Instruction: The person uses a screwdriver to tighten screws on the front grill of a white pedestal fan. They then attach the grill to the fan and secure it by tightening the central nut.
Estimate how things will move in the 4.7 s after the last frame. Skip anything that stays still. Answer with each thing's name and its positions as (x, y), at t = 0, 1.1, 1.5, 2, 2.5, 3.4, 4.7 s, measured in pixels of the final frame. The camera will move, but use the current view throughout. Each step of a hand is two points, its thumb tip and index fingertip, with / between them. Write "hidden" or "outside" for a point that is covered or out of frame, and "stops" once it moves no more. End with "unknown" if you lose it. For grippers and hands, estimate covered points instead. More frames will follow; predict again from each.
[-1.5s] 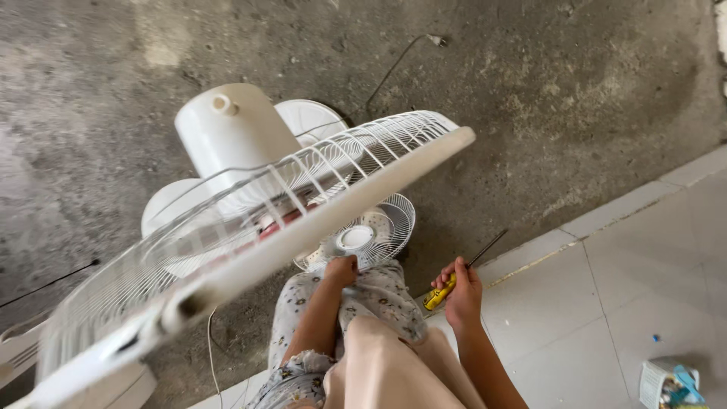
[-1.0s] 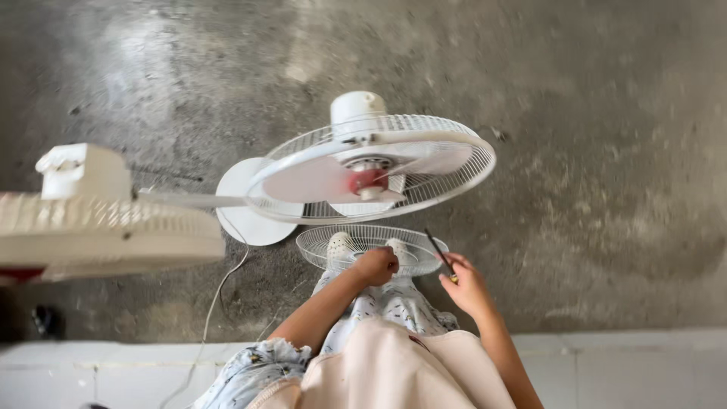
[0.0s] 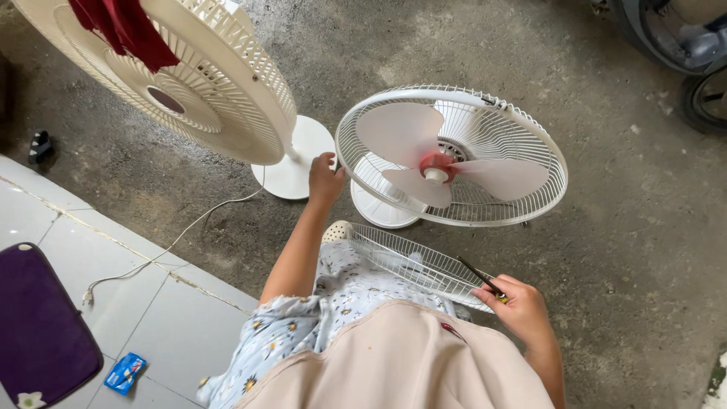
yellow-handled screwdriver: (488, 284) (507, 291) (506, 285) (521, 291) (523, 293) (525, 300) (536, 277)
round white wire front grill: (415, 268) (445, 260) (447, 252) (464, 257) (469, 255) (474, 263) (453, 244)
white pedestal fan with red hub: (437, 167) (435, 173) (434, 176) (442, 184) (438, 186) (439, 183) (451, 173)
left hand: (343, 167)/(332, 155) (357, 164)/(358, 158) (371, 183)/(371, 175) (403, 202)/(405, 195) (409, 201)/(409, 200) (428, 206)/(426, 203) (485, 269)/(463, 259)
right hand: (475, 292)/(483, 288) (493, 295)/(499, 292) (493, 289)/(499, 287) (508, 294)/(514, 297) (511, 295)/(517, 297) (513, 302)/(519, 306) (516, 268)/(524, 260)

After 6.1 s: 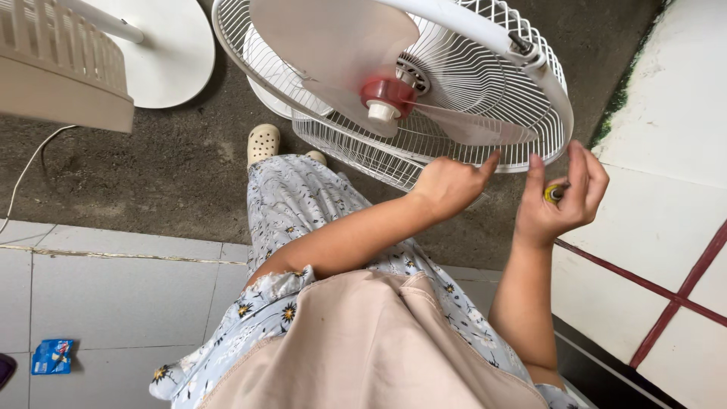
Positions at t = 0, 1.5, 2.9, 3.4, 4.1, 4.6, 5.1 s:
yellow-handled screwdriver: (556, 193) (586, 55) (370, 172) (369, 180) (406, 217) (482, 298) (526, 275)
round white wire front grill: (381, 159) (248, 209) (372, 168) (386, 183) (390, 201) (357, 217) (382, 205)
white pedestal fan with red hub: (387, 95) (416, 69) (428, 69) (425, 64) (411, 64) (409, 47) (409, 47)
left hand: (470, 180)/(494, 149) (365, 173)/(354, 161) unknown
right hand: (540, 156)/(573, 148) (600, 48)/(609, 36) (368, 183)/(370, 178) (370, 190)/(370, 185) (398, 225)/(400, 220) (452, 287)/(459, 282) (492, 270)/(494, 267)

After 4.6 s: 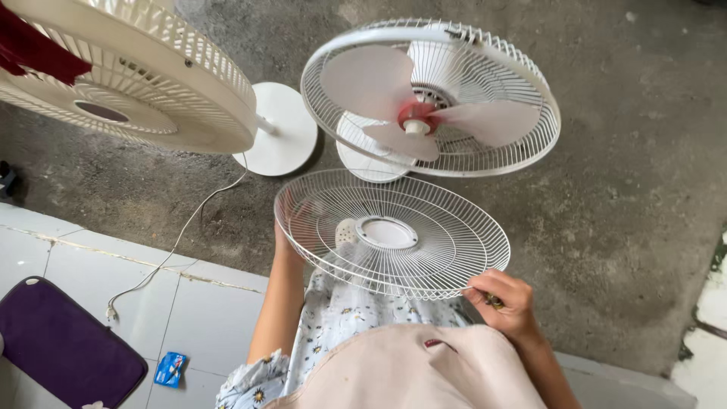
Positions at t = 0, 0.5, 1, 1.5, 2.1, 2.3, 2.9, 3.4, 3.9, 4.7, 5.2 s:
yellow-handled screwdriver: (493, 300) (532, 278) (549, 258) (525, 219) (526, 221) (538, 237) (576, 216) (552, 205) (546, 204) (539, 175) (519, 134)
round white wire front grill: (389, 234) (403, 220) (412, 209) (415, 191) (418, 190) (426, 196) (437, 181) (428, 188) (430, 183) (430, 177) (419, 162)
white pedestal fan with red hub: (418, 116) (418, 116) (418, 116) (418, 116) (418, 116) (418, 116) (437, 126) stops
left hand: (279, 200)/(294, 191) (280, 175)/(299, 161) (285, 163)/(307, 155) (290, 153)/(317, 169) (306, 148)/(321, 168) (311, 148)/(319, 157) (334, 154)/(335, 130) (324, 140)/(336, 130) (329, 129)/(352, 131) (333, 131)/(353, 134) (324, 132)/(352, 135)
right hand: (464, 289)/(469, 284) (497, 272)/(500, 271) (514, 253)/(516, 250) (530, 224)/(526, 213) (484, 232)/(524, 215) (492, 232)/(533, 221) (539, 200)/(555, 212) (516, 191)/(535, 200) (510, 190)/(531, 197) (503, 167)/(531, 167) (489, 133)/(510, 133)

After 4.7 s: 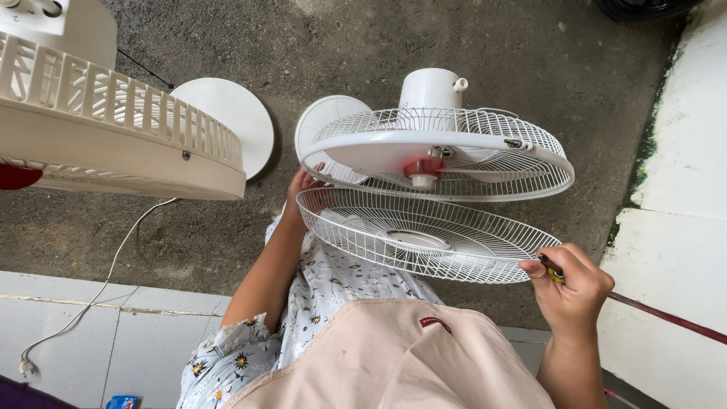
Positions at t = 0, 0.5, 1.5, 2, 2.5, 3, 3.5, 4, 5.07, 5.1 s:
yellow-handled screwdriver: (552, 268) (538, 231) (562, 181) (571, 187) (556, 198) (495, 223) (513, 235) (501, 280) (484, 306) (484, 305)
round white wire front grill: (426, 236) (415, 220) (440, 195) (451, 196) (444, 207) (444, 222) (468, 238) (427, 263) (413, 269) (413, 269)
white pedestal fan with red hub: (423, 168) (421, 168) (426, 166) (434, 170) (436, 176) (439, 170) (441, 182) (401, 163) (396, 168) (395, 168)
left hand: (305, 166)/(325, 165) (294, 167)/(323, 165) (350, 168)/(348, 139) (357, 171)/(354, 155) (344, 169)/(346, 153) (308, 163)/(309, 144) (316, 156)/(308, 144) (310, 182)/(307, 167) (327, 187)/(324, 175) (329, 187)/(327, 176)
right hand: (518, 257)/(540, 253) (508, 227)/(525, 223) (529, 179)/(550, 179) (533, 182)/(564, 185) (522, 192)/(545, 201) (476, 245)/(496, 232) (498, 255)/(520, 246) (478, 295)/(498, 293) (460, 312)/(476, 318) (460, 311)/(476, 317)

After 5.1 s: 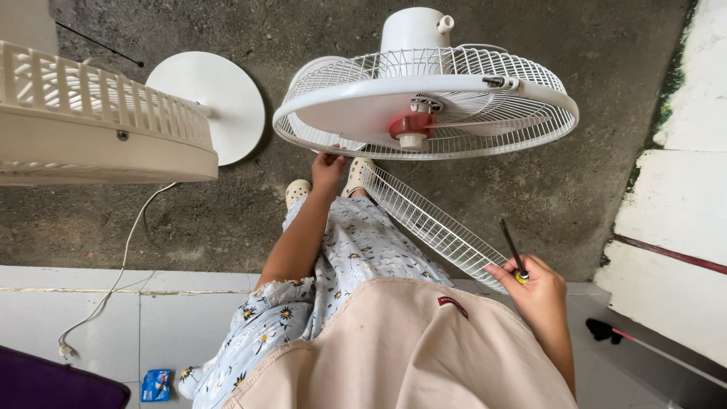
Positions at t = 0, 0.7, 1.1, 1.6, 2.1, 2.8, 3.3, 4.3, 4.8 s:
yellow-handled screwdriver: (517, 258) (516, 243) (514, 242) (511, 242) (509, 247) (443, 227) (488, 193) (463, 190) (461, 194)
round white wire front grill: (437, 227) (437, 218) (436, 218) (437, 215) (436, 222) (407, 210) (383, 182) (418, 178) (422, 182)
white pedestal fan with red hub: (411, 126) (410, 131) (405, 134) (417, 127) (420, 120) (442, 115) (442, 115) (418, 122) (411, 126)
left hand: (343, 153)/(340, 141) (340, 149)/(338, 148) (340, 148)/(338, 149) (308, 138)/(299, 124) (311, 129)/(307, 129) (391, 235)/(387, 223) (416, 170)/(413, 166) (451, 166)/(442, 152) (447, 156)/(439, 155)
right hand: (491, 266)/(509, 272) (493, 255)/(510, 256) (492, 255)/(512, 256) (489, 255)/(508, 256) (486, 260)/(507, 260) (428, 238)/(447, 233) (490, 173)/(496, 166) (460, 168)/(463, 163) (456, 171)/(458, 164)

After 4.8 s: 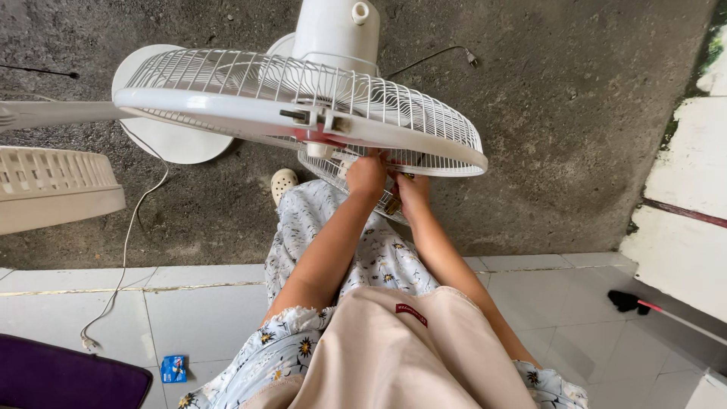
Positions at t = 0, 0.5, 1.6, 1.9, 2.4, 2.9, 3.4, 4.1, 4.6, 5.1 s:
yellow-handled screwdriver: (398, 198) (396, 199) (393, 199) (391, 200) (380, 193) (315, 187) (339, 182) (335, 183) (332, 186) (315, 191)
round white wire front grill: (358, 185) (370, 190) (287, 199) (275, 178) (279, 182) (283, 180) (247, 197) (235, 200) (225, 200) (212, 190)
white pedestal fan with red hub: (324, 133) (322, 124) (329, 129) (330, 130) (334, 131) (348, 124) (372, 115) (365, 119) (361, 121) (354, 119)
left hand: (382, 156)/(377, 153) (383, 160)/(366, 160) (288, 154)/(285, 153) (286, 156)/(285, 155) (292, 155)/(293, 164) (310, 161)/(308, 166) (271, 180)/(262, 170) (257, 158)/(259, 170) (249, 166)/(243, 155) (248, 147)/(249, 154)
right hand: (391, 173)/(394, 165) (396, 166)/(404, 163) (392, 165)/(399, 166) (391, 163)/(395, 167) (388, 161)/(390, 163) (309, 146)/(313, 154) (342, 147)/(345, 152) (338, 149)/(343, 154) (337, 151)/(340, 155) (318, 158)/(325, 155)

